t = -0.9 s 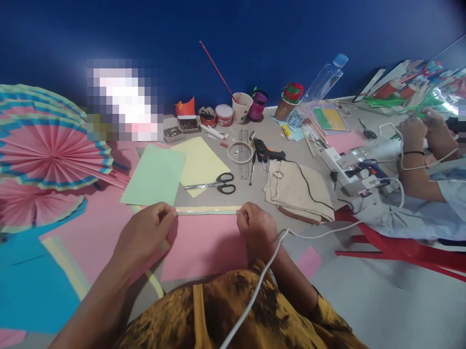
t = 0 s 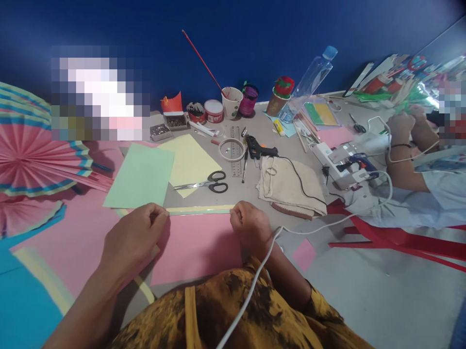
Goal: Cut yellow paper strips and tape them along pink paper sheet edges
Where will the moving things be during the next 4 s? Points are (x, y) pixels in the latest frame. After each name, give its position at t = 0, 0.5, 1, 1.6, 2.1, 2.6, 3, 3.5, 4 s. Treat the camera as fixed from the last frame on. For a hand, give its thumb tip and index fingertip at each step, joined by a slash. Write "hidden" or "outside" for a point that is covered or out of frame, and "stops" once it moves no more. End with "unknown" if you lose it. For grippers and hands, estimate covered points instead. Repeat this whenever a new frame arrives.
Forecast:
pink sheet with one taped border: (198, 245) (198, 245) (198, 245) (198, 245) (198, 245) (198, 245) (198, 245) (208, 242) (204, 240)
pink sheet with two yellow borders: (76, 240) (76, 240) (76, 240) (76, 240) (76, 240) (76, 240) (76, 240) (79, 246) (83, 251)
left hand: (163, 216)/(162, 227) (163, 216)/(163, 227) (163, 218)/(163, 228) (163, 215)/(162, 228) (166, 217)/(164, 227) (166, 216)/(164, 224) (155, 217)/(153, 216) (193, 228)/(193, 215) (192, 232)/(190, 213)
right hand: (235, 212)/(236, 218) (236, 211)/(236, 217) (235, 212)/(236, 217) (235, 212)/(236, 217) (235, 211)/(236, 216) (234, 211)/(235, 215) (235, 210)/(235, 214) (235, 209)/(235, 214) (211, 223)/(204, 213)

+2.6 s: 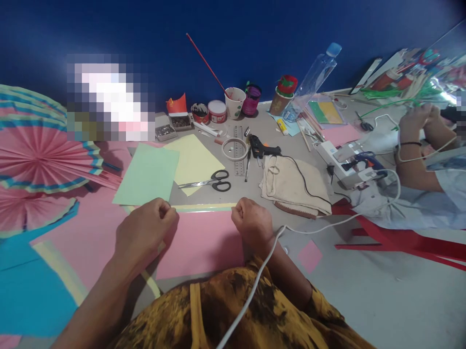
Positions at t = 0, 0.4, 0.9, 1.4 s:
pink sheet with two yellow borders: (89, 236) (89, 236) (92, 238) (95, 244)
left hand: (171, 213)/(169, 221) (161, 214)/(159, 213) (197, 225)/(197, 212) (196, 229)/(194, 210)
right hand: (237, 209)/(238, 213) (238, 208)/(238, 213) (238, 208)/(238, 212) (214, 220)/(207, 210)

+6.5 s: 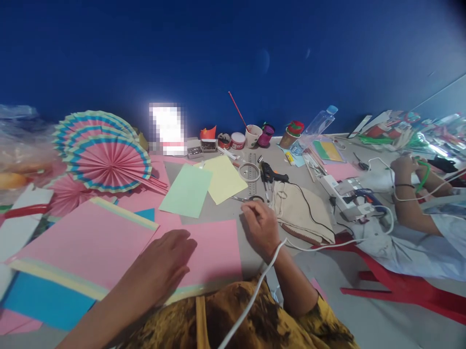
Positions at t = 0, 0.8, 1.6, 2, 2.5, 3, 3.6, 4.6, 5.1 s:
yellow paper sheet: (225, 177) (225, 177) (215, 162) (198, 203) (215, 220) (213, 222) stops
left hand: (183, 258)/(195, 246) (187, 250)/(195, 240) (186, 250)/(194, 237) (177, 221)/(178, 200) (193, 244)/(198, 240) (191, 248)/(193, 250) (188, 242)/(187, 252) (181, 239)/(177, 254) (178, 243)/(169, 268)
right hand: (245, 208)/(240, 213) (214, 205)/(220, 203) (241, 168)/(236, 170) (244, 227)/(235, 230) (247, 236)/(243, 239) (242, 240)/(240, 246) (243, 237)/(244, 244) (245, 235)/(247, 240) (244, 234)/(245, 238)

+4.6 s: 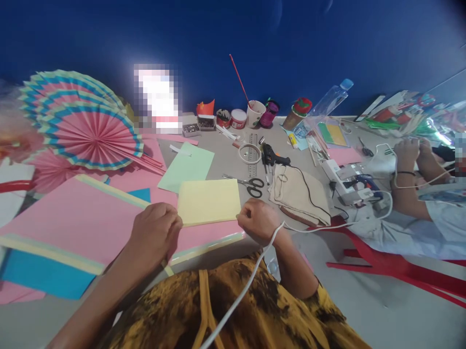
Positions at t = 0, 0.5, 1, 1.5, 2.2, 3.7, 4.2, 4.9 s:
pink sheet with two yellow borders: (79, 221) (79, 221) (79, 221) (145, 227) (80, 231) stops
left hand: (178, 220)/(175, 233) (176, 224)/(167, 246) (178, 220)/(173, 235) (215, 236)/(226, 226) (180, 239)/(192, 222) (212, 253)/(216, 226) (208, 251)/(214, 232) (191, 255)/(194, 237)
right hand: (243, 217)/(245, 222) (242, 216)/(243, 220) (243, 217)/(245, 220) (243, 215)/(245, 219) (244, 216)/(246, 220) (208, 258)/(210, 226) (234, 249)/(236, 219) (237, 246)/(237, 219)

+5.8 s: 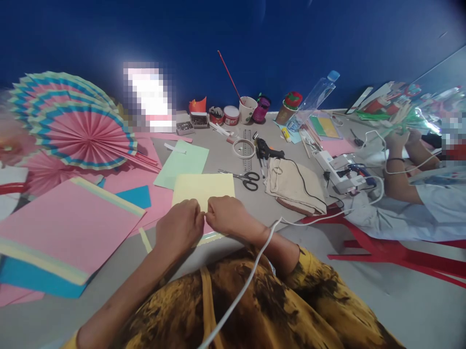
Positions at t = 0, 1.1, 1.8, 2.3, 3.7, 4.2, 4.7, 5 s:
yellow paper sheet: (204, 190) (206, 193) (198, 196) (186, 195) hidden (131, 224) (205, 203) (171, 170)
black-handled scissors: (241, 177) (241, 177) (241, 177) (241, 177) (243, 176) (220, 168) (231, 172) (235, 164)
left hand: (199, 211)/(196, 220) (202, 212)/(194, 220) (182, 217)/(175, 223) (201, 209)/(200, 218) unknown
right hand: (206, 213)/(211, 212) (229, 211)/(233, 213) (230, 215)/(231, 218) (219, 217)/(218, 227) (241, 185)/(240, 185) (209, 186)/(211, 183) (216, 185)/(228, 180) (220, 167)/(226, 174)

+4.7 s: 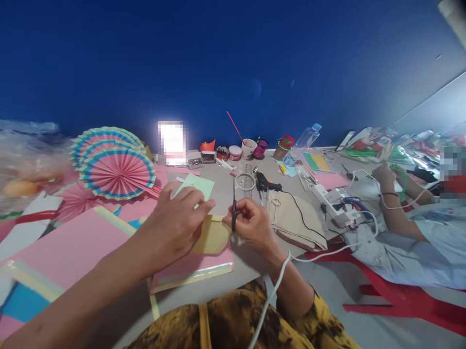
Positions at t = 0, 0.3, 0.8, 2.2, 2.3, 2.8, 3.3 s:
yellow paper sheet: (211, 235) (184, 203) (157, 179) (162, 193) stops
black-handled scissors: (234, 207) (238, 199) (218, 208) (202, 248) (202, 247) (204, 243) (202, 241)
left hand: (198, 225)/(212, 220) (222, 253)/(222, 244) (186, 201)/(183, 209) (190, 201)/(186, 212) (190, 201)/(185, 213) (190, 202)/(185, 212) (195, 204)/(190, 213)
right hand: (221, 218)/(232, 213) (226, 202)/(230, 207) (202, 228)/(205, 225) (208, 254)/(201, 280) (208, 253)/(201, 280) (209, 250)/(203, 278) (209, 249)/(205, 279)

